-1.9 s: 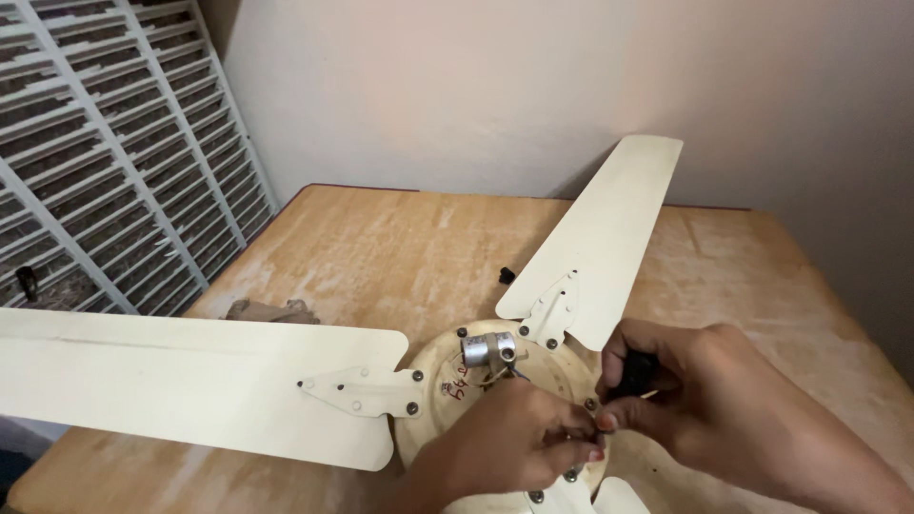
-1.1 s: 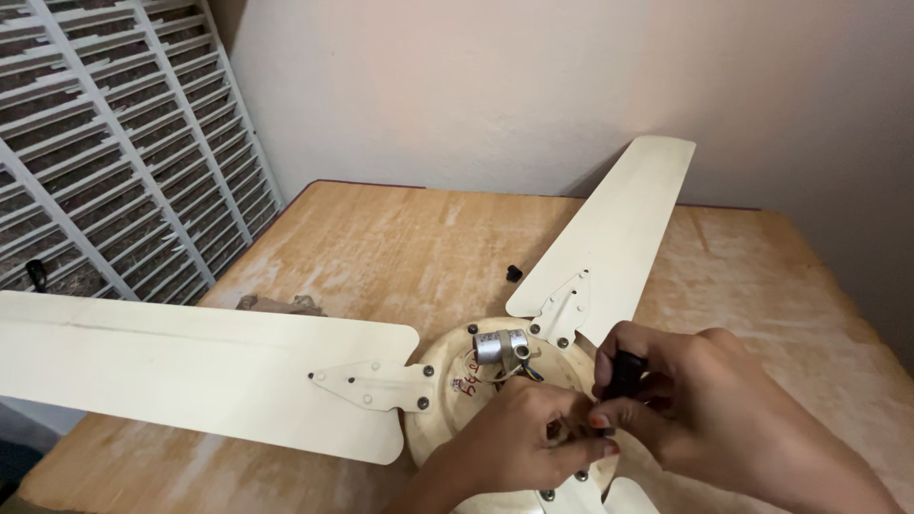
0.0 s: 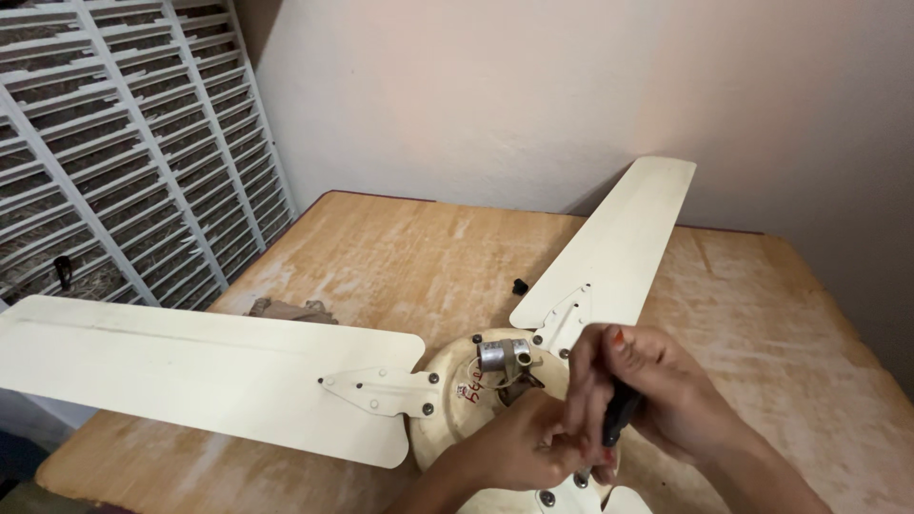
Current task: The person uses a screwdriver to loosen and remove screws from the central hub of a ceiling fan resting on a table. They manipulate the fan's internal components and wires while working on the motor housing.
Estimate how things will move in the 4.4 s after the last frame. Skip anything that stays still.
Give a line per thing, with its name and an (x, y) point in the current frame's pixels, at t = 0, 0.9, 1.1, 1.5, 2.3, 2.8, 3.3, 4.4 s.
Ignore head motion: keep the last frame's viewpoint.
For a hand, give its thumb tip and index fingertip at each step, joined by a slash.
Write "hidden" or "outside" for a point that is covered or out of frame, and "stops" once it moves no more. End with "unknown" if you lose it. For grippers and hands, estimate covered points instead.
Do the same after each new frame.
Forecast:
left hand: (607, 461)/(602, 468) (602, 458)/(605, 455) (605, 455)/(609, 458) (602, 450)/(616, 447) (606, 454)/(613, 462) (601, 455)/(612, 471) stops
right hand: (625, 330)/(591, 388) (594, 340)/(584, 375) (593, 389)/(593, 393) (618, 407)/(595, 376) (574, 365)/(623, 397) (616, 399)/(617, 355) (608, 407)/(587, 417) (609, 414)/(588, 425)

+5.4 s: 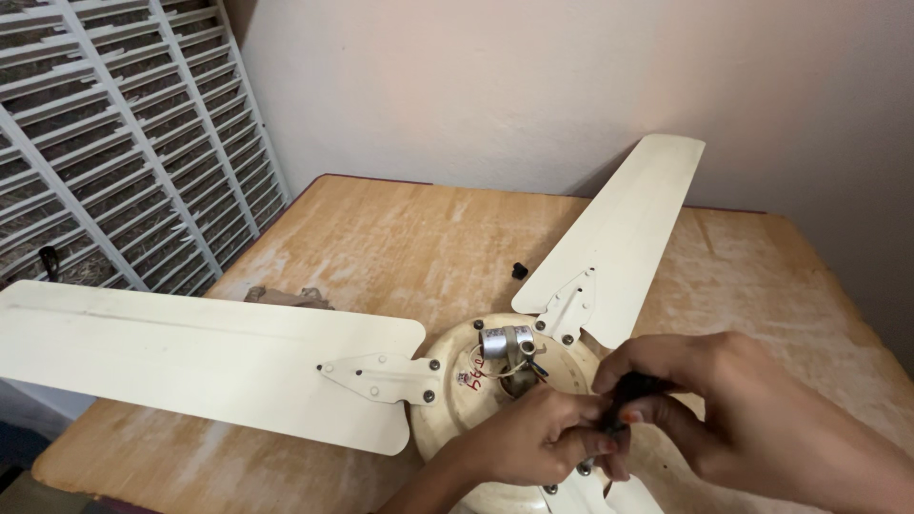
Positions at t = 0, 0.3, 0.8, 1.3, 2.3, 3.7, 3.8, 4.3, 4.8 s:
black-handled screwdriver: (613, 415) (610, 411) (607, 429) (649, 321) (615, 335) (607, 360) (610, 354) (636, 347) (623, 363)
silver cylindrical fan capacitor with wires: (506, 341) (506, 341) (506, 341) (505, 346) (542, 348) (547, 385) (538, 387) (508, 379) (505, 395)
left hand: (611, 444)/(618, 451) (604, 441)/(621, 423) (575, 459)/(581, 448) (516, 375)/(509, 341) (537, 351)/(547, 340) (570, 415)/(542, 342) (557, 421)/(537, 336) (550, 447)/(530, 343) (549, 430)/(532, 352)
right hand: (637, 415)/(615, 405) (641, 426)/(628, 400) (626, 423)/(607, 413) (682, 339)/(700, 334) (658, 345)/(624, 343) (626, 373)/(603, 364) (633, 373)/(608, 365) (648, 367)/(642, 339) (636, 385)/(636, 360)

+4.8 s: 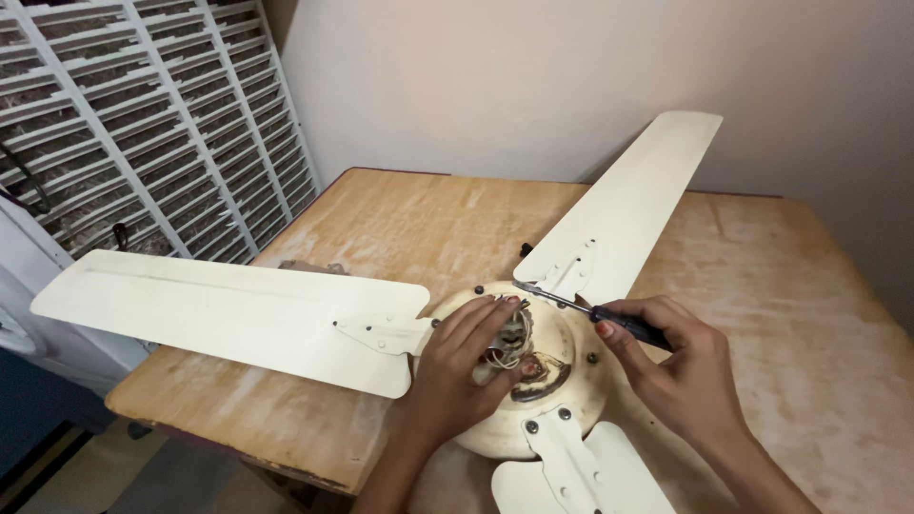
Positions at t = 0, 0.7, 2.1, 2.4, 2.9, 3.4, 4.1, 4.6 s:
black-handled screwdriver: (596, 313) (617, 340) (607, 364) (625, 357) (594, 373) (591, 380) (585, 383) (580, 389)
left hand: (528, 370)/(513, 300) (514, 375)/(510, 301) (515, 372)/(502, 301) (518, 373)/(501, 302) (519, 373)/(501, 302) (523, 372)/(501, 297) (515, 372)/(504, 292) (508, 372)/(500, 291)
right hand: (605, 330)/(608, 310) (620, 354)/(632, 337) (610, 379)/(615, 361) (624, 370)/(634, 350) (598, 390)/(604, 374) (594, 390)/(606, 389) (597, 397)/(604, 369) (570, 397)/(598, 385)

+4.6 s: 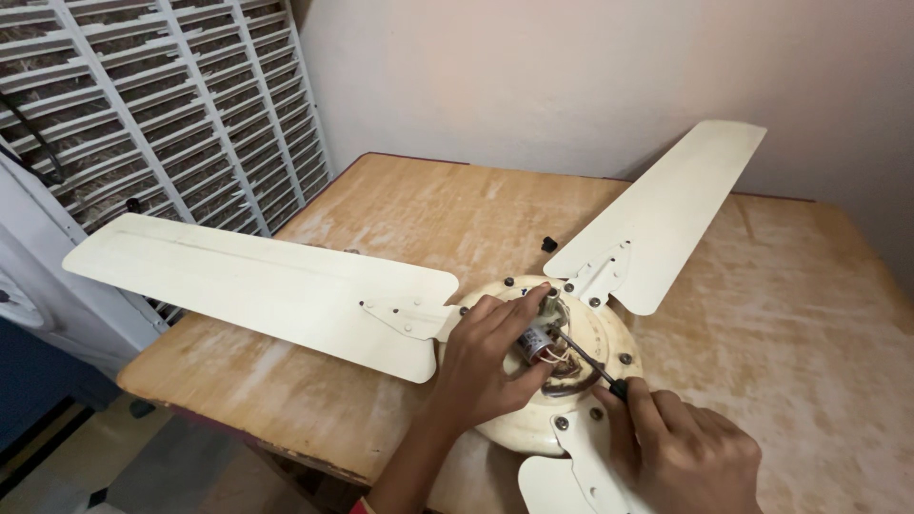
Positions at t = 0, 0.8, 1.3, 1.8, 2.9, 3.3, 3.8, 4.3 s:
black-handled screwdriver: (617, 387) (608, 380) (606, 384) (608, 377) (605, 378) (618, 379) (640, 380) (611, 380)
right hand: (606, 394)/(636, 383) (623, 389)/(621, 379) (617, 403)/(617, 380) (624, 400)/(618, 369) (623, 399)/(614, 372) (621, 387)/(635, 374) (637, 380)/(656, 370) (630, 395)/(623, 369)

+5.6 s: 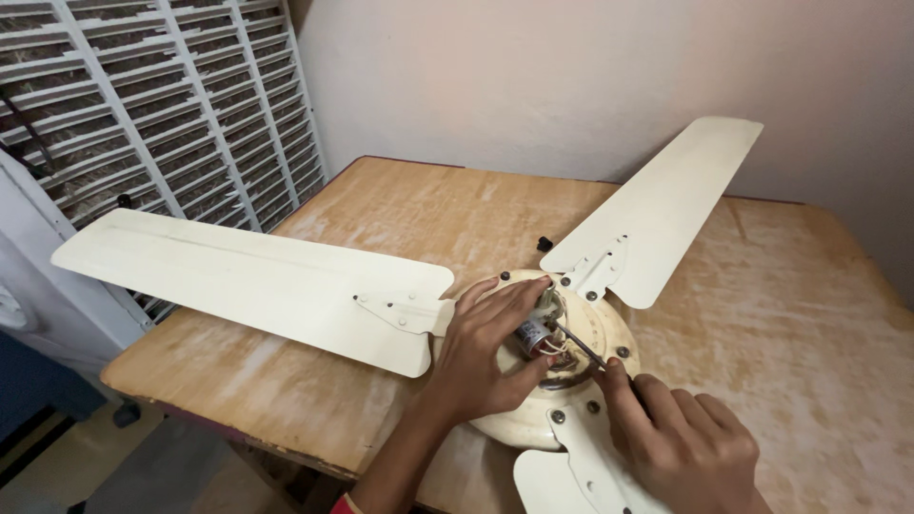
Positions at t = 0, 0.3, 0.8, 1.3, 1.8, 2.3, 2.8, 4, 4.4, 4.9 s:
left hand: (545, 363)/(541, 275) (548, 334)/(546, 279) (564, 295)/(563, 281) (558, 292)/(559, 277) (548, 296)/(557, 276) (544, 299)/(559, 284) (544, 297)/(555, 281) (543, 293)/(554, 281) (544, 297)/(556, 283) (538, 291)/(557, 282)
right hand: (621, 387)/(618, 361) (624, 388)/(625, 357) (643, 404)/(637, 366) (626, 393)/(635, 366) (626, 389)/(630, 365) (625, 380)/(624, 363) (625, 399)/(615, 377) (607, 398)/(624, 375) (624, 400)/(627, 372) (625, 399)/(616, 374)

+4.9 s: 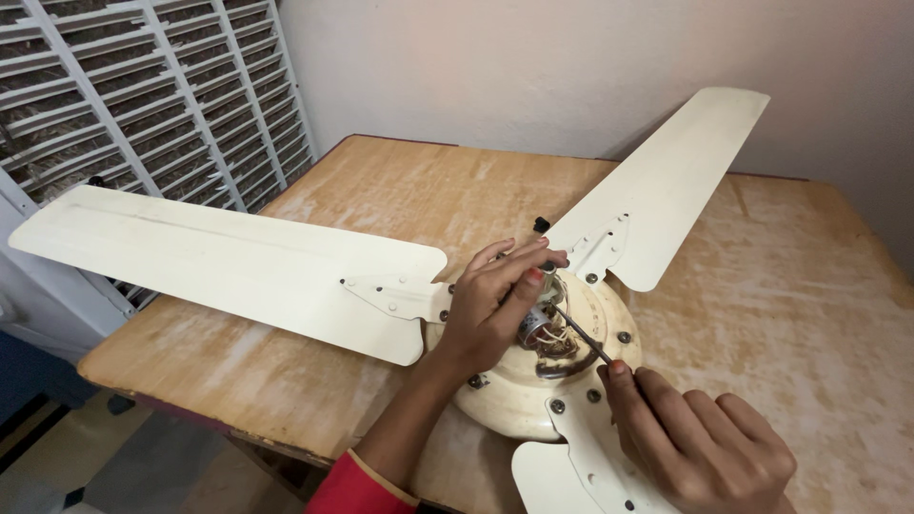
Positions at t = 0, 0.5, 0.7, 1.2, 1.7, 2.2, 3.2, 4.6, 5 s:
silver cylindrical fan capacitor with wires: (533, 323) (532, 322) (532, 321) (535, 318) (530, 305) (528, 308) (528, 306) (522, 301) (521, 300)
left hand: (538, 270)/(558, 261) (528, 282)/(561, 249) (527, 287)/(563, 249) (544, 289)/(566, 250) (564, 305)/(570, 252) (567, 314)/(567, 253) (563, 315)/(568, 256) (555, 310)/(564, 251) (557, 309)/(565, 250)
right hand: (631, 384)/(622, 358) (634, 386)/(623, 360) (635, 380)/(622, 358) (628, 388)/(617, 362) (627, 378)/(617, 352) (627, 375)/(618, 351) (617, 370)/(634, 353) stops

